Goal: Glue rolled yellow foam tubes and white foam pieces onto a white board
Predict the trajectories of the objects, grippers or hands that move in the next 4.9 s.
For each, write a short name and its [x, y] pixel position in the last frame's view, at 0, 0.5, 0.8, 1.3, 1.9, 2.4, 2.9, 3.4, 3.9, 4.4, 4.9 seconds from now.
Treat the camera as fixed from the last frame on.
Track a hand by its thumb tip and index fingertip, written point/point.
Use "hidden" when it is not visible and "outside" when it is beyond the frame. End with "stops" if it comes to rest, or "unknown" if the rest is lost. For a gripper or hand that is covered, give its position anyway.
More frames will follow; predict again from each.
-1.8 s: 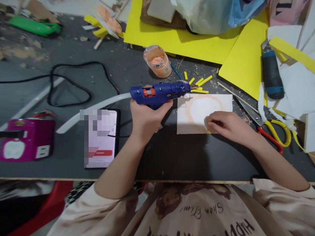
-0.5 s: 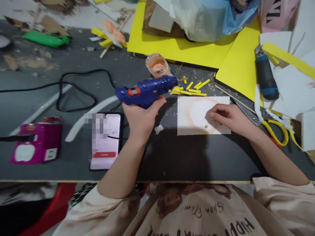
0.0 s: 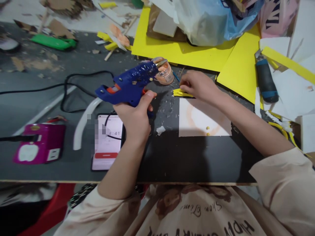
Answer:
blue hot glue gun: [129, 84] [134, 85] [156, 94] [170, 104] [171, 105] [171, 105] [170, 104] [165, 100] [157, 95] stops
short rolled yellow foam tube: hidden [188, 79] [210, 98] [208, 106] [208, 107] [208, 107] [208, 107] [212, 103] [205, 124] stops
left hand: [152, 92]/[139, 92] [157, 92]/[140, 93] [171, 102]/[163, 103] [178, 112]/[173, 111] [178, 113]/[173, 112] [177, 113]/[172, 112] [177, 112]/[172, 112] [175, 108]/[169, 108] [170, 104]/[162, 103] stops
right hand: [183, 88]/[183, 90] [187, 81]/[189, 81] [208, 99]/[208, 100] [207, 107]/[208, 107] [208, 108]/[206, 109] [208, 109]/[207, 108] [208, 108]/[207, 108] [210, 105]/[211, 104] [207, 122]/[206, 124] [208, 123]/[204, 125] [207, 123]/[202, 126]

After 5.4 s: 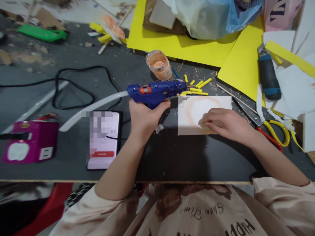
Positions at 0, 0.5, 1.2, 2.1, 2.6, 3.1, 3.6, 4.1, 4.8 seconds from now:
blue hot glue gun: [155, 92] [148, 89] [137, 82] [133, 82] [139, 83] [140, 84] [146, 87] [165, 98] [166, 99]
white board with a painted peach ring: [205, 115] [205, 115] [205, 115] [205, 115] [204, 116] [201, 110] [199, 104] stops
short rolled yellow foam tube: [203, 124] [203, 124] [197, 114] stops
short rolled yellow foam tube: [186, 78] [186, 78] [186, 78] [213, 106] [228, 121] [226, 121] [218, 110] [208, 98] [207, 100]
right hand: [206, 123]/[201, 128] [206, 123]/[200, 126] [198, 76]/[208, 90] [209, 93]/[203, 92] [226, 127]/[215, 123] [216, 128]/[212, 119] [227, 110]/[216, 98] [207, 99]/[206, 99] [206, 102]/[204, 101]

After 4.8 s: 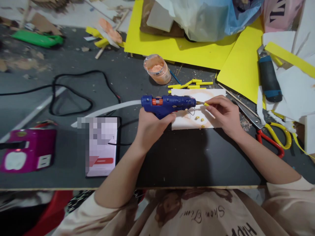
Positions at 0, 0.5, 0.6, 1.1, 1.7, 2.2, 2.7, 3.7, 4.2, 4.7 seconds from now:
blue hot glue gun: [165, 104] [165, 104] [165, 104] [164, 103] [149, 95] [148, 95] [148, 95] [148, 95] [147, 96] hidden
short rolled yellow foam tube: [207, 104] [207, 104] [207, 104] [209, 102] [199, 119] [194, 121] [193, 121] [193, 123] stops
left hand: [174, 112]/[168, 112] [173, 112]/[168, 111] [173, 112]/[168, 112] [171, 109]/[164, 107] [164, 102]/[153, 102] stops
right hand: [206, 106]/[204, 105] [206, 106]/[204, 105] [206, 106]/[204, 105] [209, 103]/[207, 103] [203, 119]/[199, 120] [196, 122]/[196, 128] [196, 122]/[195, 129] [195, 122]/[195, 127] [196, 121]/[197, 129] [207, 107]/[201, 96]

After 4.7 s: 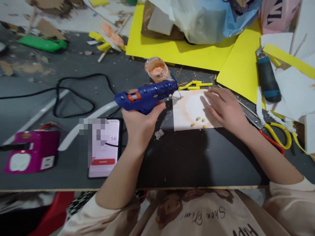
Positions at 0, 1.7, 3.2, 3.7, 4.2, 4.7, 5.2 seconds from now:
blue hot glue gun: hidden [141, 96] hidden hidden [150, 97] [161, 102] [164, 105]
white board with a painted peach ring: [199, 109] [201, 123] [201, 117] [204, 111] stops
short rolled yellow foam tube: hidden hidden [228, 112] [226, 108] [234, 107] [212, 94] [207, 101]
right hand: [207, 107]/[201, 97] [212, 148]/[207, 125] [221, 126]/[217, 113] [215, 132]/[216, 108] [227, 118]/[223, 112] [209, 97]/[212, 97] [206, 103]/[203, 100]

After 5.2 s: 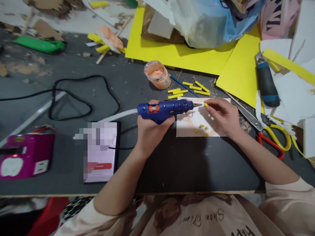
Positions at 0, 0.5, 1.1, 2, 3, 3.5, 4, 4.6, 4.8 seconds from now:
blue hot glue gun: [163, 109] [163, 110] [164, 109] [146, 103] [146, 102] [145, 102] [139, 101] [140, 97] [140, 98]
short rolled yellow foam tube: [206, 105] [205, 107] [206, 106] [201, 117] [199, 119] stops
left hand: [173, 115]/[165, 111] [172, 117]/[167, 114] [173, 116]/[166, 111] [162, 108]/[155, 110] [162, 108]/[154, 108] [162, 108]/[152, 108] [159, 105]/[150, 108] [159, 103]/[152, 106] [159, 103]/[153, 106]
right hand: [205, 107]/[202, 104] [204, 108]/[202, 109] [205, 108]/[203, 108] [203, 116]/[199, 118] [201, 117]/[196, 119] [198, 118]/[198, 121] [198, 119]/[197, 124] [192, 84]/[193, 88] [186, 83]/[188, 85]

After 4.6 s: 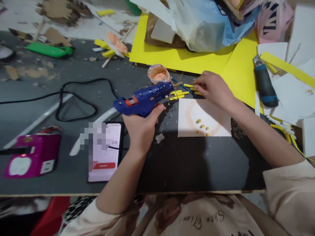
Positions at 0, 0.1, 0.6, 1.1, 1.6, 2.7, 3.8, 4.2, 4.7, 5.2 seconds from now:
blue hot glue gun: [144, 99] [144, 100] [145, 100] [161, 108] [166, 111] [167, 112] [138, 100] stops
short rolled yellow foam tube: [188, 86] [187, 86] [204, 79] [208, 109] [207, 111] [208, 110] [190, 121] [189, 123] stops
left hand: [162, 104]/[155, 108] [162, 104]/[155, 108] [163, 105]/[158, 109] [174, 113]/[165, 114] [175, 117]/[168, 115] [174, 118]/[168, 116] [158, 106]/[149, 108] stops
right hand: [193, 87]/[193, 90] [187, 85]/[189, 87] [203, 82]/[202, 83] [206, 111]/[206, 110] [206, 112]/[203, 112] [207, 112]/[206, 111] [193, 119]/[191, 126] [192, 121]/[192, 129] [192, 120]/[190, 125] [190, 122]/[189, 127]

